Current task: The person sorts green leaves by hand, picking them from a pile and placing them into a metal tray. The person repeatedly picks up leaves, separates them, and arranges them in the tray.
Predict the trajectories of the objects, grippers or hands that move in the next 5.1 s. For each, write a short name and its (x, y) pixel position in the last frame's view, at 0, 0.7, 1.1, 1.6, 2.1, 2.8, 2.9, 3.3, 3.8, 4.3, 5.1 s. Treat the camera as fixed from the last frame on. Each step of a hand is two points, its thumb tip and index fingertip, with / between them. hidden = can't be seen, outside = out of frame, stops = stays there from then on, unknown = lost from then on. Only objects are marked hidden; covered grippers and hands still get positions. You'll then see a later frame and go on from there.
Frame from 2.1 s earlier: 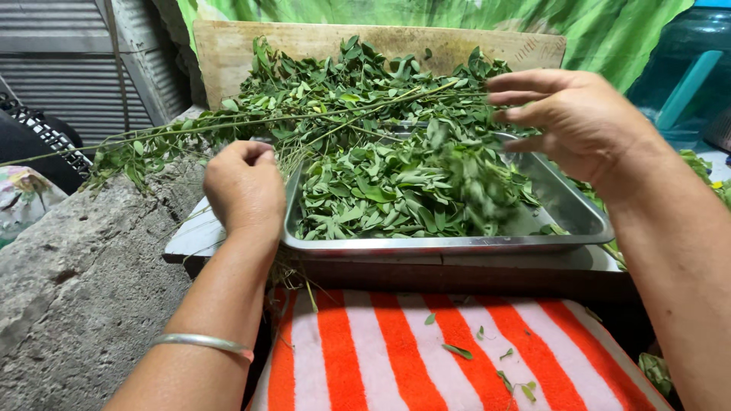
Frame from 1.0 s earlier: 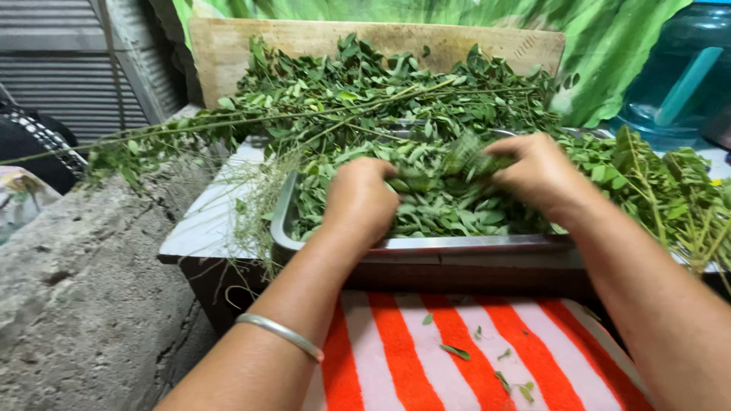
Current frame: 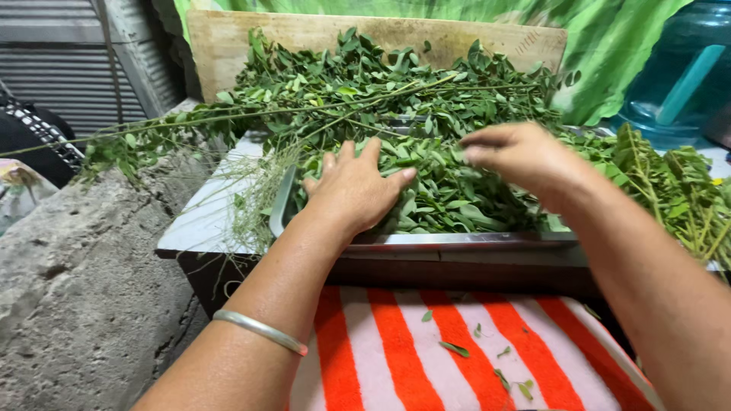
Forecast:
long bare stem: (251, 114) (251, 114) (251, 114) (259, 118) (254, 134) (514, 34) (536, 40) (626, 95) (550, 102) stops
thin bare stem: (361, 108) (361, 108) (361, 108) (361, 108) (361, 108) (361, 108) (361, 108) (361, 108) (361, 108) (345, 107) (369, 39)
left hand: (412, 176)/(376, 143) (400, 161)/(370, 139) (400, 164)/(372, 147) (399, 166)/(372, 152) (398, 166)/(371, 152) (397, 164)/(371, 149) (397, 164)/(370, 150) (396, 169)/(369, 156) stops
right hand: (466, 153)/(462, 142) (414, 119)/(407, 111) (383, 126)/(372, 117) (400, 134)/(384, 119) (380, 115)/(365, 106) (459, 34)/(457, 39) (516, 43)/(508, 44) (680, 160)/(677, 152) (619, 123)/(609, 106) (410, 111)/(396, 95) (486, 85)/(478, 78)

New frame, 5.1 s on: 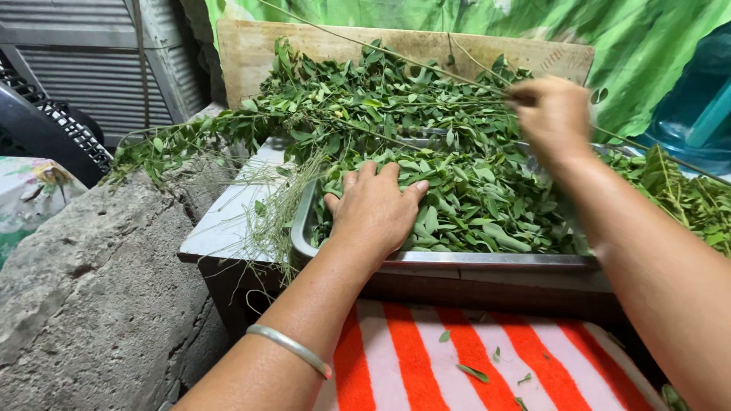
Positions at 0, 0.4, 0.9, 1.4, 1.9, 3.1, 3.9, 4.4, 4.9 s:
thin bare stem: (405, 59) (541, 113) (609, 144) stops
leafy sprig: hidden hidden (392, 132) (360, 119) (407, 60) (445, 142) (406, 119) (394, 126) (382, 116)
left hand: (422, 185)/(395, 173) (421, 188)/(394, 176) (422, 189)/(395, 181) (420, 187)/(392, 178) (383, 130)/(359, 103) (419, 143)/(420, 137) (354, 124)/(364, 118) (372, 133)/(382, 123) (353, 124)/(366, 113)
right hand: (515, 105)/(507, 98) (646, 159)/(644, 151) (461, 135)/(459, 127) (426, 107)/(413, 102) (488, 70)/(487, 58) (502, 122)/(495, 128) (563, 134)/(553, 130) (505, 94)/(487, 118) (516, 132)/(506, 131)

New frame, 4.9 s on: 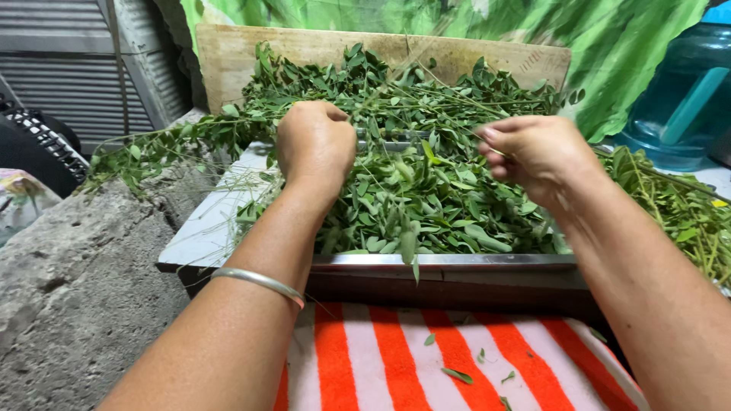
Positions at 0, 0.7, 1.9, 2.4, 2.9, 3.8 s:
leafy sprig: (360, 123) (371, 102) (362, 146) (359, 142) (382, 140) (363, 142)
left hand: (336, 132)/(349, 122) (357, 105)/(370, 95) (368, 124)/(367, 131) (363, 138)/(367, 138) (385, 136)/(388, 140) (366, 131)/(366, 133)
right hand: (491, 137)/(482, 136) (425, 109)/(424, 117) (440, 122)/(436, 124) (471, 140)/(470, 148) (420, 125)/(418, 125) (438, 115)/(412, 141)

